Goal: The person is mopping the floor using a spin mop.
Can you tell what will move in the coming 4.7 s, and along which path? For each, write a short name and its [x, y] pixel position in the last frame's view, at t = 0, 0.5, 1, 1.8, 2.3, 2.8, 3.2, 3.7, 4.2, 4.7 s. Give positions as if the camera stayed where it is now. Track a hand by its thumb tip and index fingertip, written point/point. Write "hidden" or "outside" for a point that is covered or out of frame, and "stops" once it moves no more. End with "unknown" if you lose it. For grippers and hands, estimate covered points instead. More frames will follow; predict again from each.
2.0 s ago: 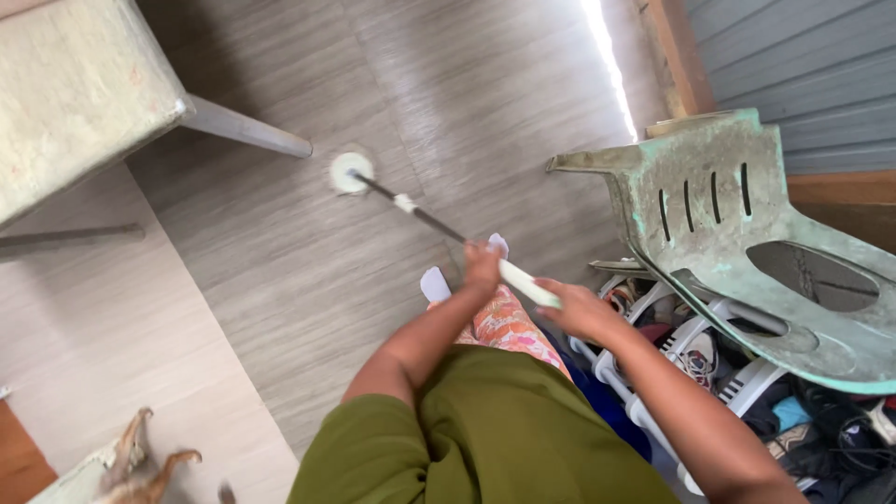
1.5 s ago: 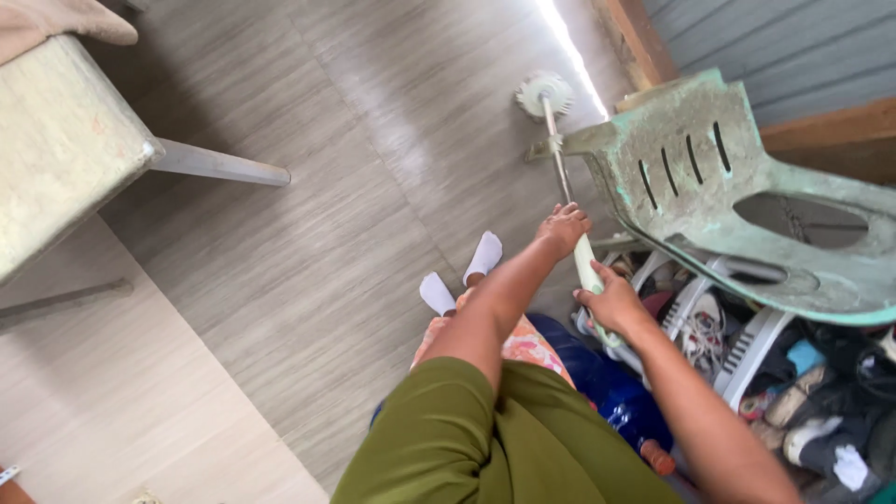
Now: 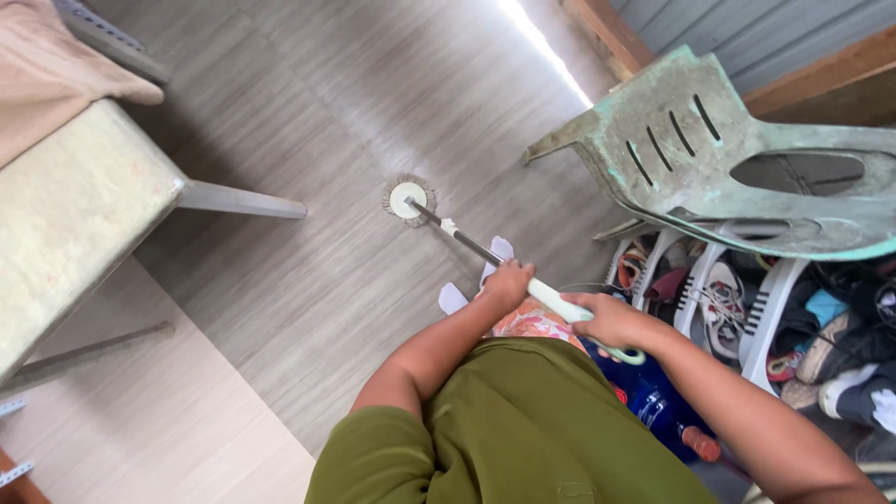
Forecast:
spin mop with pale green handle: [476, 249] [421, 193] [403, 230] [233, 334] [62, 444] outside outside outside outside outside
left hand: [525, 287]/[527, 274] [471, 217]/[465, 200] [441, 216]/[428, 210] [274, 312]/[252, 316] [127, 406]/[111, 419] outside outside outside outside outside
right hand: [570, 329]/[561, 294] [504, 241]/[490, 211] [471, 197]/[439, 204] [148, 399]/[131, 376] outside outside outside outside outside outside

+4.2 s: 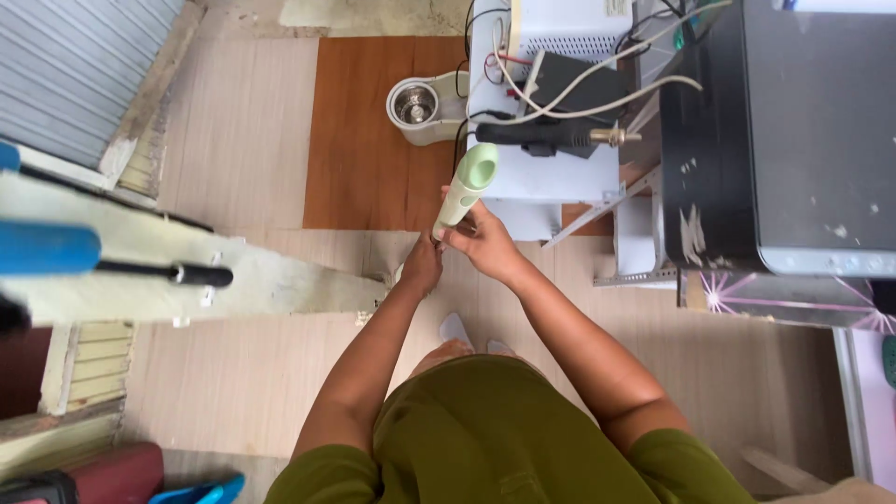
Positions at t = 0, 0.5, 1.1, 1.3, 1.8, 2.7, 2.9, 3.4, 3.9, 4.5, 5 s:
spin mop with pale green handle: [444, 224] [420, 131] [399, 0] outside outside outside outside outside outside outside outside
left hand: [440, 249]/[434, 238] [421, 147]/[411, 131] [404, 10]/outside outside outside outside outside outside outside outside [444, 49]/[452, 50]
right hand: [443, 233]/[446, 190] [447, 142]/[452, 110] [456, 93]/[460, 76] [449, 71]/[455, 57] outside outside outside outside outside outside outside

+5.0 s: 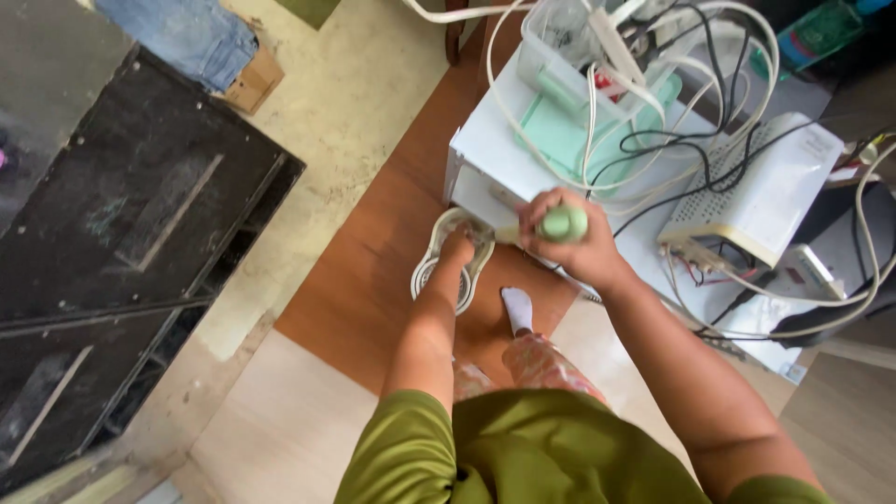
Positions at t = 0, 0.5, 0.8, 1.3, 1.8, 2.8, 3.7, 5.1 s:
spin mop with pale green handle: [515, 234] [511, 248] [514, 232] [510, 222] [487, 227] [488, 246] [498, 241] [511, 242]
left hand: [470, 234]/[467, 224] [469, 227]/[470, 232] [471, 225]/[474, 227] [462, 262]/[450, 254] [500, 235]/[489, 201] [496, 238]/[487, 221] [518, 233]/[509, 209] [535, 235]/[515, 206]
right hand: [525, 237]/[540, 216] [525, 259]/[533, 244] [538, 234]/[547, 219] [507, 239]/[523, 231] [472, 227]/[480, 217] [475, 258]/[480, 242] [483, 233]/[488, 232] [492, 249]/[496, 230]

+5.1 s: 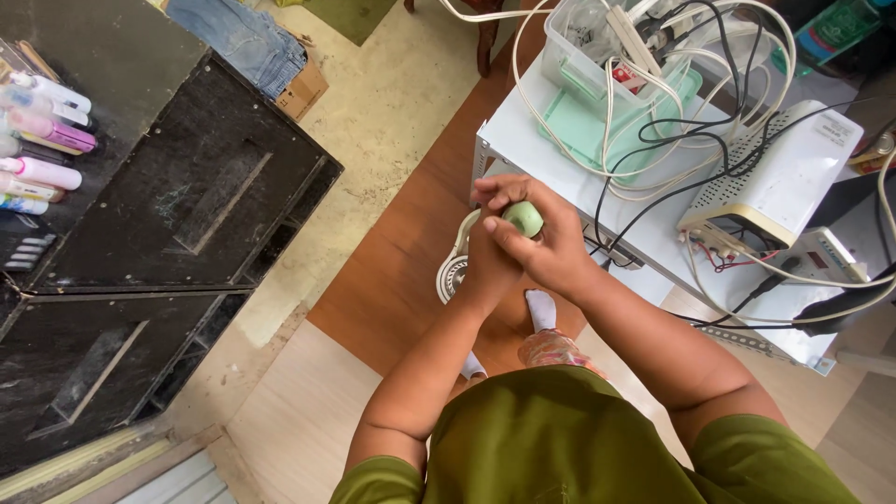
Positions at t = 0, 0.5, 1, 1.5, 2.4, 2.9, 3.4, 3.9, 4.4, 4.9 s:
spin mop with pale green handle: [512, 224] [507, 223] [497, 227] [497, 235] [508, 242] [508, 258] [459, 301] [439, 319] [466, 319] [487, 303]
left hand: [536, 222]/[520, 196] [532, 222]/[522, 208] [512, 229]/[505, 212] [511, 238]/[505, 228] [466, 293]/[454, 268] [454, 319]/[440, 295] [431, 314]/[421, 289] [479, 359]/[441, 264] [499, 300]/[480, 296] [513, 303]/[502, 289]
right hand: [492, 224]/[496, 208] [495, 220]/[501, 213] [484, 230]/[489, 225] [513, 261]/[507, 213] [506, 239]/[512, 215] [519, 223]/[527, 204] [458, 289]/[466, 257] [437, 317]/[444, 290] [513, 303]/[513, 271] [492, 329]/[509, 279]

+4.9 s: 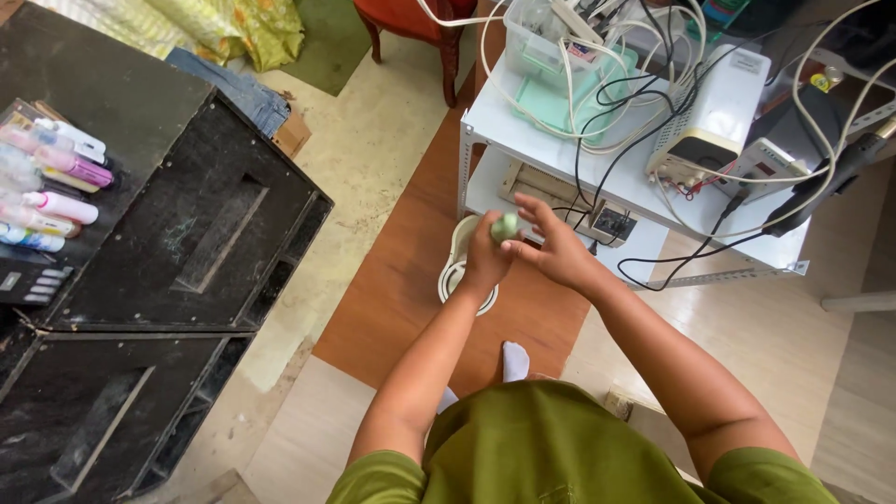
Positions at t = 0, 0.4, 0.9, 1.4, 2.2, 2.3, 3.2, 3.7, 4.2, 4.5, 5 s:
spin mop with pale green handle: [497, 238] [491, 243] [486, 239] [472, 261] [457, 267] [454, 264] [459, 227] [453, 219] [467, 215] [470, 216] [452, 224]
cream mop bucket with spinner basket: [472, 267] [472, 267] [472, 267] [472, 267] [472, 267] [472, 267] [472, 267] [472, 267] [472, 267] [473, 263] [449, 292]
left hand: [520, 233]/[508, 222] [509, 236]/[498, 213] [479, 292]/[458, 260] [450, 317]/[427, 295] [438, 326]/[420, 307] [444, 320]/[430, 306] [463, 267]/[457, 272] [453, 281]/[445, 273] [460, 302]/[458, 307] [468, 274]/[470, 274] [447, 290]/[451, 287]
right hand: [508, 245]/[514, 201] [482, 238]/[487, 227] [478, 227]/[488, 213] [468, 252]/[475, 240] [461, 250]/[467, 245] [456, 249]/[463, 243] [459, 207]/[466, 201] [442, 205]/[450, 196] [460, 200]/[470, 187] [460, 215]/[463, 209] [448, 227]/[448, 214]

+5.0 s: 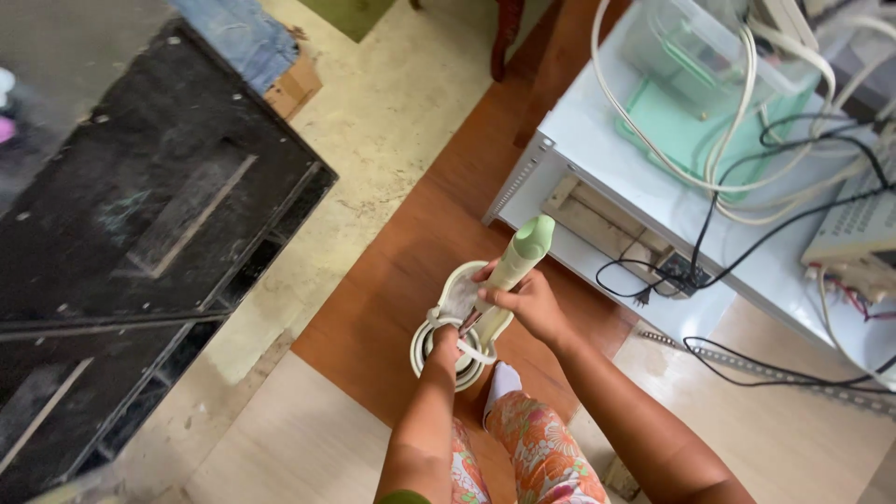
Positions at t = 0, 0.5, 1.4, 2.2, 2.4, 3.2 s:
spin mop with pale green handle: [490, 290] [379, 340] [322, 103] outside outside outside
cream mop bucket with spinner basket: [459, 325] [360, 400] [313, 179] outside outside outside
left hand: [456, 319]/[462, 316] [372, 334]/[387, 331] [336, 177]/[346, 175] outside outside outside
right hand: [484, 294]/[487, 273] [375, 368]/[363, 331] [281, 158]/[293, 150] outside outside outside

